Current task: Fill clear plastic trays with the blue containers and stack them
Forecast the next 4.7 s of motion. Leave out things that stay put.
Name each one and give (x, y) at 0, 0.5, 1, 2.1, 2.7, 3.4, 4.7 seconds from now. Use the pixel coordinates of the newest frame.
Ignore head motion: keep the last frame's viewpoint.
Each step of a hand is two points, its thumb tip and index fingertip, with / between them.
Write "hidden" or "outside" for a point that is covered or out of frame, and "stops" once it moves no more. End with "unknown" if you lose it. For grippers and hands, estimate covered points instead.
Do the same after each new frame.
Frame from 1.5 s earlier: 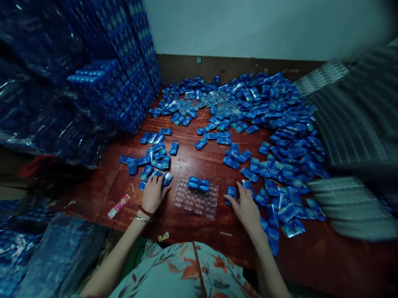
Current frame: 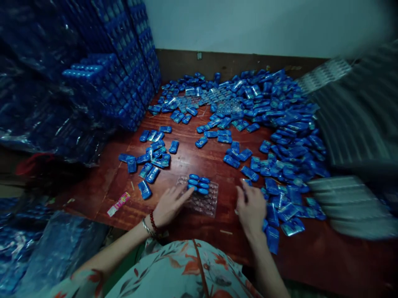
clear plastic tray: (198, 197) (193, 189) stops
blue container: (145, 190) (143, 188) (187, 192) (191, 191) (189, 187) stops
blue container: hidden (242, 190) (201, 197) (201, 192) (200, 188) stops
blue container: hidden hidden hidden hidden (170, 161) (188, 198) (189, 193)
blue container: hidden hidden hidden (249, 172) (237, 177) (203, 198) (199, 194)
left hand: (182, 197)/(191, 188) (145, 195)/(145, 183) (180, 197)/(187, 190) (190, 200)/(195, 198) (171, 163)/(172, 155) (184, 203)/(190, 198) (169, 175)/(173, 169)
right hand: (237, 189)/(239, 180) (241, 192)/(240, 188) (207, 202)/(201, 194) (202, 198)/(194, 190) (239, 182)/(240, 174) (211, 202)/(203, 196) (227, 166)/(226, 160)

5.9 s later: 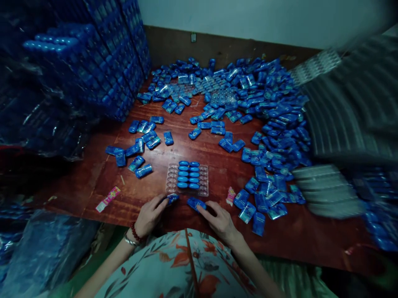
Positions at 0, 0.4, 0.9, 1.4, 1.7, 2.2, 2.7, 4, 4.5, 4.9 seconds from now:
blue container: (172, 199) (171, 198) (182, 192) (184, 189) (178, 192) stops
blue container: (197, 204) (199, 200) (193, 195) (195, 190) (189, 192) stops
blue container: (144, 171) (144, 171) (144, 171) (144, 171) (144, 171) (145, 179) (157, 189) stops
blue container: hidden hidden hidden hidden (136, 161) (136, 161) (136, 161) (143, 175) (167, 164) (173, 163)
blue container: hidden hidden hidden hidden (227, 146) (224, 161) (219, 177) (216, 173) (204, 162) (203, 163)
left hand: (162, 206)/(171, 200) (167, 210)/(171, 205) (176, 203)/(187, 195) (178, 195)/(188, 188) (155, 182)/(151, 171) (146, 182)/(145, 178) (144, 163)/(138, 159) (145, 179)/(144, 169) (162, 169)/(166, 162) (171, 168)/(176, 168)
right hand: (210, 213)/(197, 207) (210, 209)/(201, 201) (201, 200)/(193, 193) (191, 197)/(188, 191) (219, 163)/(218, 155) (221, 162)/(222, 156) (223, 169)/(223, 166) (220, 176)/(221, 169) (209, 165)/(205, 162) (209, 164)/(204, 164)

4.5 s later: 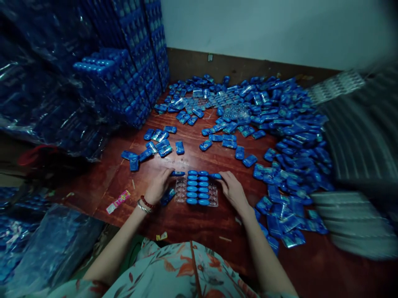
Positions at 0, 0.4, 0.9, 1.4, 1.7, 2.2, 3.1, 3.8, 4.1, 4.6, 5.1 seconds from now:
blue container: (180, 147) (180, 147) (180, 147) (180, 147) (180, 147) (179, 147) (171, 186) (175, 180) (179, 180) stops
blue container: hidden hidden hidden hidden hidden hidden (220, 192) (209, 184) stops
blue container: hidden hidden hidden hidden hidden hidden hidden hidden (160, 152) (157, 178) (175, 188)
blue container: hidden hidden hidden hidden hidden hidden hidden (249, 160) (249, 160) (241, 173) (212, 192)
left hand: (172, 177)/(176, 171) (180, 177)/(186, 178) (174, 177)/(179, 175) (176, 170)/(181, 171) (178, 174)/(181, 175) (181, 161)/(185, 149) (165, 188)/(169, 181) (178, 185)/(184, 180) (164, 157)/(164, 150) (158, 180)/(158, 176) (168, 192)/(177, 186)
right hand: (219, 178)/(215, 175) (219, 177)/(214, 177) (218, 178)/(212, 175) (216, 178)/(212, 174) (214, 178)/(208, 175) (213, 165)/(208, 161) (222, 195)/(218, 189) (212, 189)/(206, 183) (238, 173)/(234, 166) (237, 180)/(234, 172) (218, 198)/(213, 192)

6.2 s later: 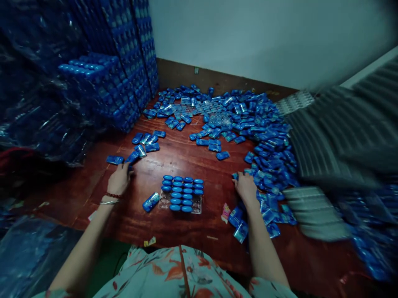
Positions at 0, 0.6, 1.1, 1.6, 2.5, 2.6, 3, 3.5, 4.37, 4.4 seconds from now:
blue container: (151, 202) hidden hidden hidden (156, 200) (156, 197) (162, 193) stops
blue container: (126, 166) (161, 193) (165, 194) (165, 189) stops
blue container: (236, 176) (222, 185) (203, 199) (198, 198) stops
blue container: hidden hidden hidden hidden (227, 207) (220, 202) (218, 207) (199, 206) (196, 199) (196, 199)
left hand: (132, 170)/(131, 164) (158, 196)/(164, 189) (161, 197)/(170, 192) (152, 199)/(159, 186) (144, 205)/(154, 196) (150, 202)/(159, 192) (159, 200)/(167, 199) (162, 202)/(172, 194) (152, 163)/(153, 158) (151, 158)/(150, 152)
right hand: (234, 178)/(236, 174) (225, 191)/(222, 181) (209, 205)/(205, 195) (202, 204)/(191, 197) (224, 209)/(227, 195) (219, 207)/(223, 192) (220, 211)/(222, 206) (206, 211)/(199, 205) (209, 206)/(205, 196) (212, 207)/(208, 197)

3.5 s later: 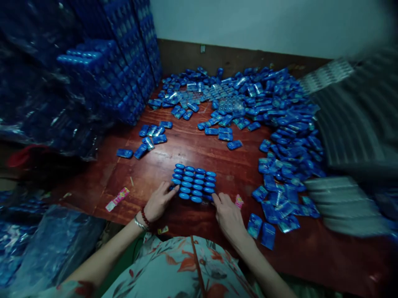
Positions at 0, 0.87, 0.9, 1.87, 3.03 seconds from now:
blue container: hidden hidden hidden (308, 207) (222, 197)
left hand: (173, 193)/(183, 186) (161, 155)/(161, 150) (159, 150)/(157, 144) unknown
right hand: (219, 202)/(211, 196) (221, 197)/(217, 187) (224, 199)/(220, 188) (297, 202)/(292, 199) (225, 198)/(223, 192)

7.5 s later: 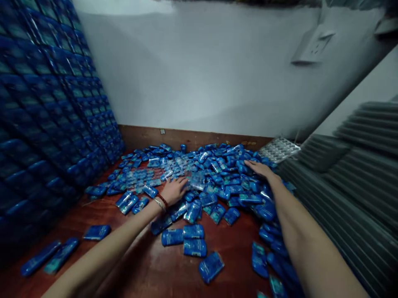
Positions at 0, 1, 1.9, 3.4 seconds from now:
clear plastic tray: (190, 180) outside (156, 272) outside
clear plastic tray: (144, 177) (144, 177) (153, 210) outside
left hand: (187, 189)/(190, 180) outside (134, 224)/(130, 205) unknown
right hand: (245, 162)/(246, 163) (176, 234)/(174, 225) (169, 207)/(158, 196) outside

